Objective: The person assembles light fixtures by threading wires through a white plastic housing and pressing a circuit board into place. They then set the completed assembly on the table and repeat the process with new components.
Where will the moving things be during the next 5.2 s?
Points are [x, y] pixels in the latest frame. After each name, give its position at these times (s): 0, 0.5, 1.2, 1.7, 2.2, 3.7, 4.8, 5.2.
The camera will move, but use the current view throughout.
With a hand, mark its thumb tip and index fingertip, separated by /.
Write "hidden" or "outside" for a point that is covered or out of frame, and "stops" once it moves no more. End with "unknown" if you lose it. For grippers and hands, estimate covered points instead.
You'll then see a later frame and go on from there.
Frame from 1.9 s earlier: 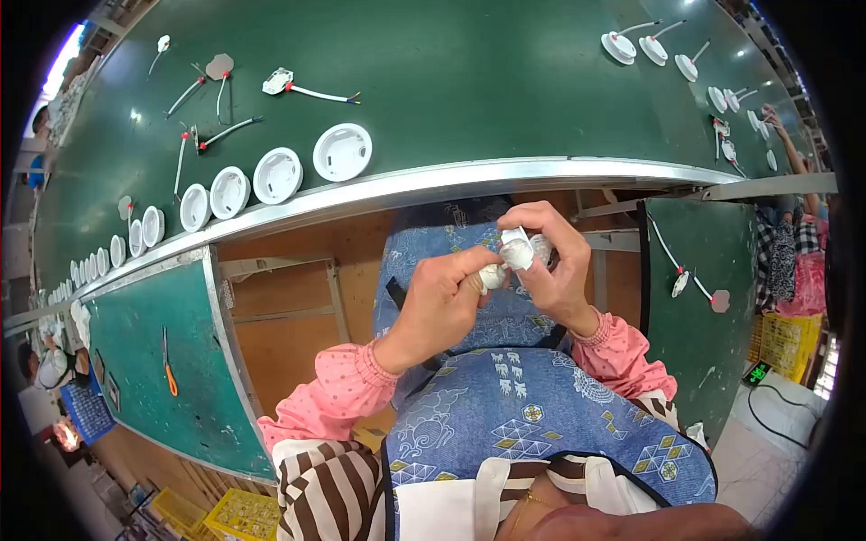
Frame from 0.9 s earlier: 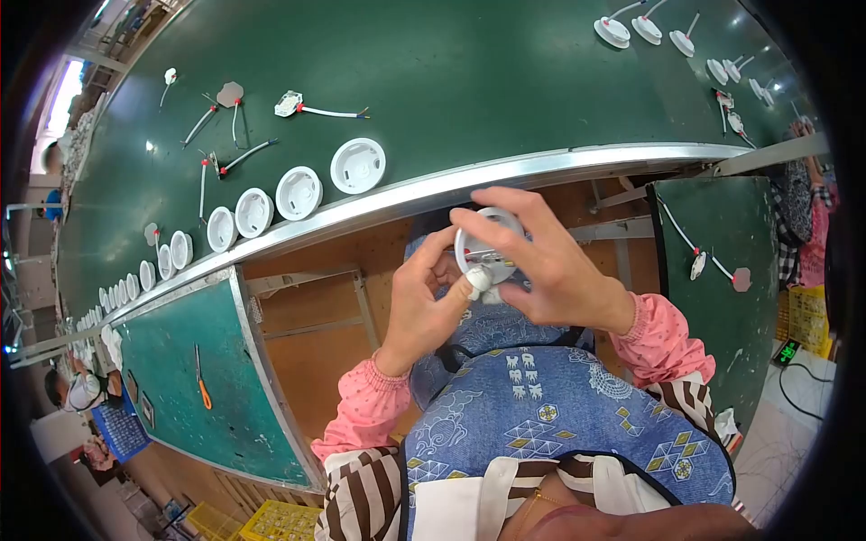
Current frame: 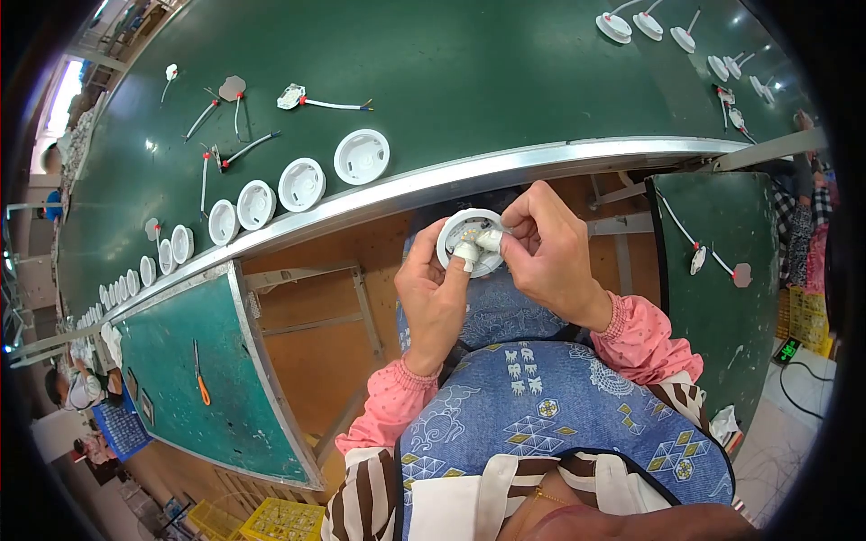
white round plastic housing: [472, 242] [478, 253] [484, 251] [479, 241] [482, 246] [521, 179] [556, 11] [556, 11]
circuit board with white wire: [474, 239] [479, 246] [485, 253] [477, 236] [479, 242] hidden hidden hidden
circuit board with white wire: [291, 97] [291, 97] [291, 97] [291, 97] [291, 97] [291, 97] [357, 49] [426, 48]
left hand: [469, 249]/[457, 218] [474, 250]/[474, 226] [469, 248]/[467, 218] [462, 249]/[461, 214] [460, 252]/[462, 216] [429, 255]/[420, 203] [340, 71]/[328, 71] [377, 81]/[368, 78]
right hand: [504, 235]/[510, 219] [501, 240]/[487, 221] [496, 240]/[493, 228] [493, 234]/[489, 221] [496, 240]/[493, 223] [556, 176]/[537, 151] [472, 93]/[461, 88] [489, 73]/[478, 56]

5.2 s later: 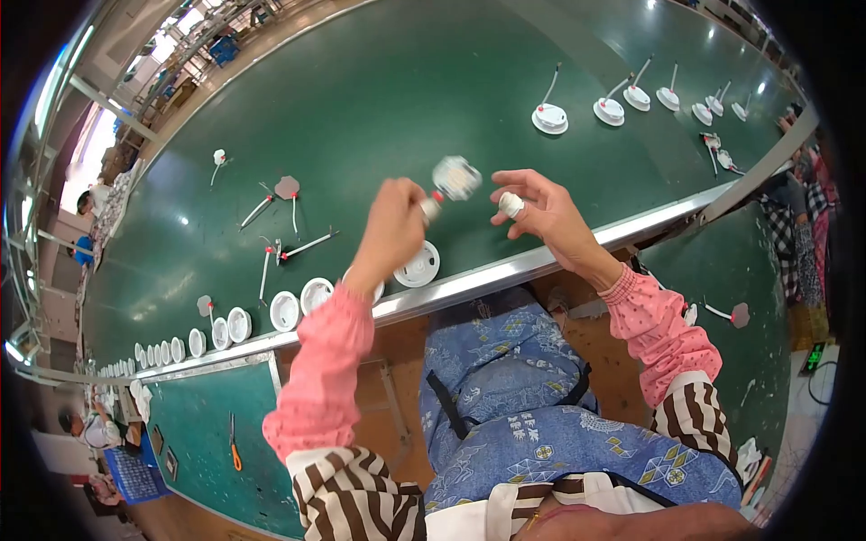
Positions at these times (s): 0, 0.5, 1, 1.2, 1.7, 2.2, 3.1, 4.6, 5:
circuit board with white wire: [456, 177] [492, 304] [502, 324] [539, 302] [602, 269] [618, 262] [546, 284] [513, 314] [511, 320]
white round plastic housing: [418, 265] [418, 265] [418, 265] [418, 265] [418, 265] [418, 265] [481, 262] [509, 304] [508, 314]
left hand: [420, 205]/[413, 202] [475, 329]/[484, 338] [474, 339]/[484, 330] [448, 348]/[455, 334] [427, 310]/[418, 260] [446, 270]/[459, 199] [474, 287]/[485, 229] [491, 323]/[496, 303] [491, 331]/[496, 319]
right hand: [504, 201]/[495, 183] [490, 299]/[489, 297] [504, 314]/[499, 315] [547, 291]/[538, 290] [609, 260]/[602, 255] [627, 257]/[622, 254] [543, 283]/[541, 275] [527, 316]/[526, 310] [526, 323]/[527, 316]

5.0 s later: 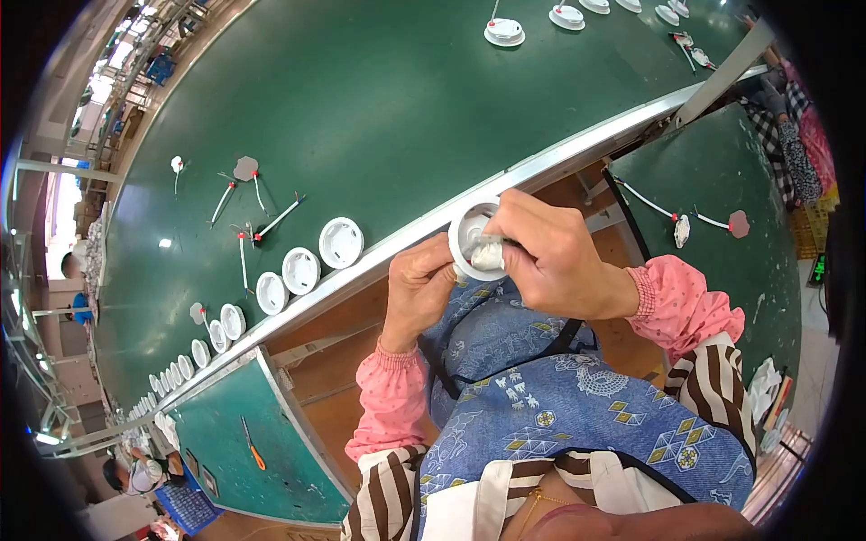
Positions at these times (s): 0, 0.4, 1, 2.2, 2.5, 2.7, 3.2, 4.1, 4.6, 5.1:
circuit board with white wire: [482, 245] [459, 242] [461, 272] [517, 288] [510, 288] hidden hidden [438, 293] [414, 310] [334, 371]
white round plastic housing: [480, 239] [458, 236] [463, 263] [496, 296] [488, 296] [483, 287] [482, 297] [436, 291] [408, 311] [335, 369]
left hand: [470, 264]/[473, 249] [456, 259]/[456, 237] [452, 281]/[455, 251] [471, 316]/[482, 310] [464, 316]/[477, 311] [463, 314]/[474, 307] [464, 317]/[476, 309] [437, 314]/[412, 272] [424, 329]/[382, 292] [341, 392]/[320, 374]
right hand: [502, 247]/[500, 237] [484, 249]/[473, 235] [503, 296]/[443, 237] [501, 329]/[471, 285] [499, 329]/[464, 291] [492, 320]/[462, 281] [481, 333]/[464, 291] [474, 299]/[461, 286] [438, 296]/[423, 291] [296, 315]/[263, 310]

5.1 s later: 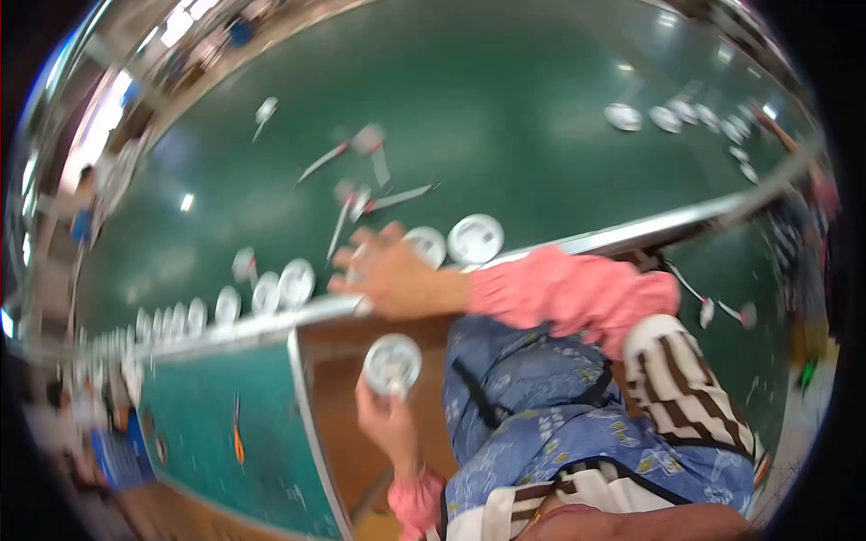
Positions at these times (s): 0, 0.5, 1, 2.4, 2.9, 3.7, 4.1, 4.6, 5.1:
circuit board with white wire: [392, 365] [435, 335] [518, 292] [528, 294] [536, 300] [543, 303] [547, 300] stops
white round plastic housing: [392, 364] [460, 328] [562, 277] [534, 290] [545, 295] [556, 300] [564, 295] [559, 302] [551, 313]
white round plastic housing: [475, 239] [647, 198] [740, 180] hidden hidden hidden hidden hidden hidden
white round plastic housing: [425, 248] [616, 177] [718, 174] [707, 176] stops
white round plastic housing: [360, 265] [566, 193] [683, 159] stops
left hand: [394, 387]/[376, 364] [447, 352]/[418, 329] [529, 304]/[501, 281] [523, 307]/[512, 284] [529, 310]/[524, 286] [534, 311]/[536, 292] [537, 303]/[537, 279] [532, 310]/[535, 280] [541, 309]/[536, 284]
right hand: [371, 299]/[340, 282] [541, 223]/[526, 206] [665, 189]/[662, 174] [547, 296]/[554, 281] [551, 294]/[542, 279] [553, 296]/[552, 290] [557, 295]/[556, 287] [552, 301]/[549, 294] [556, 303]/[553, 298]

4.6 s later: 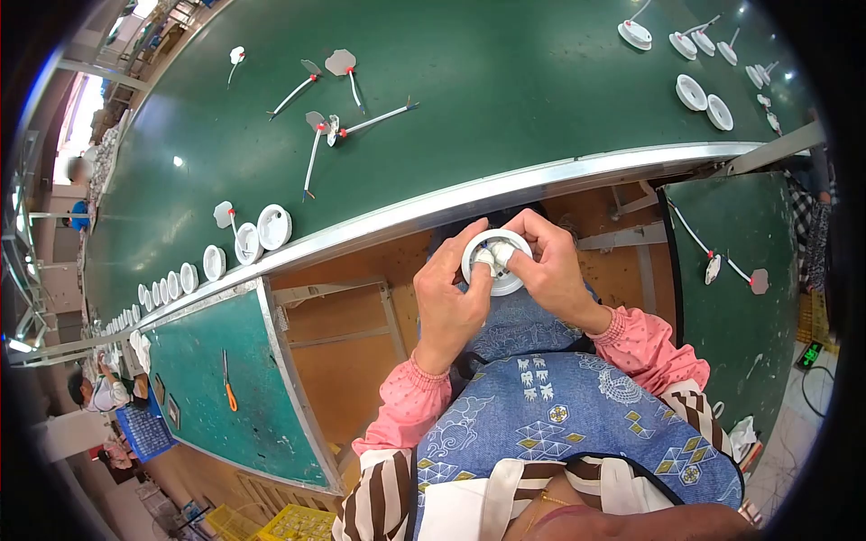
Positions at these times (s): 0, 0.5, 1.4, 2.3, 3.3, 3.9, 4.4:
white round plastic housing: [497, 261] [501, 265] [517, 259] [509, 259] [568, 34] [590, 29] [590, 29]
circuit board with white wire: [315, 119] [315, 119] [315, 119] [315, 119] [313, 104] [470, 218] [501, 254]
left hand: [480, 262]/[483, 226] [489, 262]/[483, 231] [498, 264]/[500, 230] [492, 269]/[486, 228] [318, 130]/[320, 120] [450, 233]/[466, 228] [470, 273]/[483, 263]
right hand: [505, 252]/[501, 243] [512, 254]/[509, 247] [522, 252]/[519, 241] [519, 251]/[515, 238] [574, 32]/[563, 19] [467, 190]/[454, 195] [498, 232]/[493, 237]

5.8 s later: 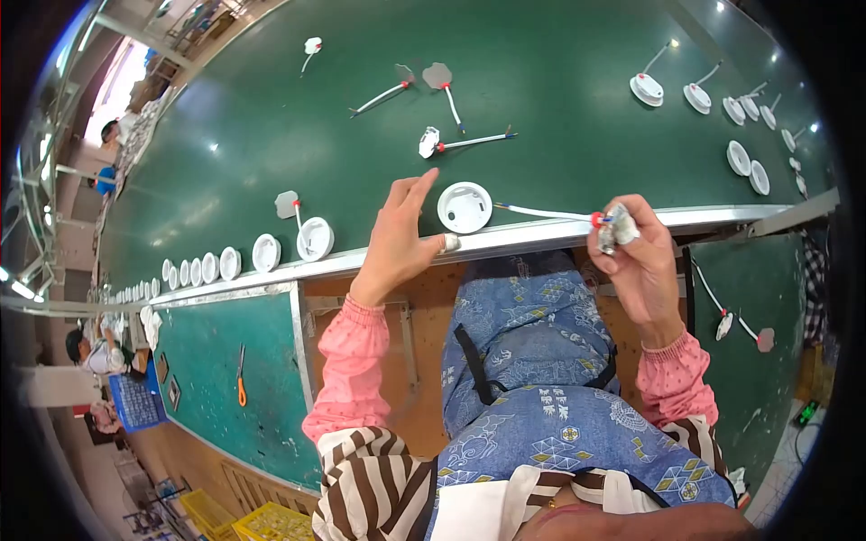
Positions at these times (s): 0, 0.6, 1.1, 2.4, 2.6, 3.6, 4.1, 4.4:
white round plastic housing: [464, 207] [487, 217] [518, 266] [569, 340] [561, 343] [539, 313] [540, 296] [527, 299]
circuit board with white wire: [612, 227] [544, 247] [530, 266] [586, 344] hidden hidden [543, 303] [529, 298]
left hand: [446, 234]/[434, 176] [479, 252]/[486, 184] [508, 294]/[523, 223] [542, 344]/[550, 340] [520, 350]/[537, 350] [537, 336]/[531, 296] [533, 316]/[520, 282] [515, 305]/[511, 281]
right hand: [624, 222]/[611, 207] [548, 245]/[538, 238] [549, 269]/[540, 253] [560, 361]/[552, 321] [552, 369]/[544, 330] [542, 329]/[529, 276] [563, 298]/[567, 288] [550, 295]/[556, 280]

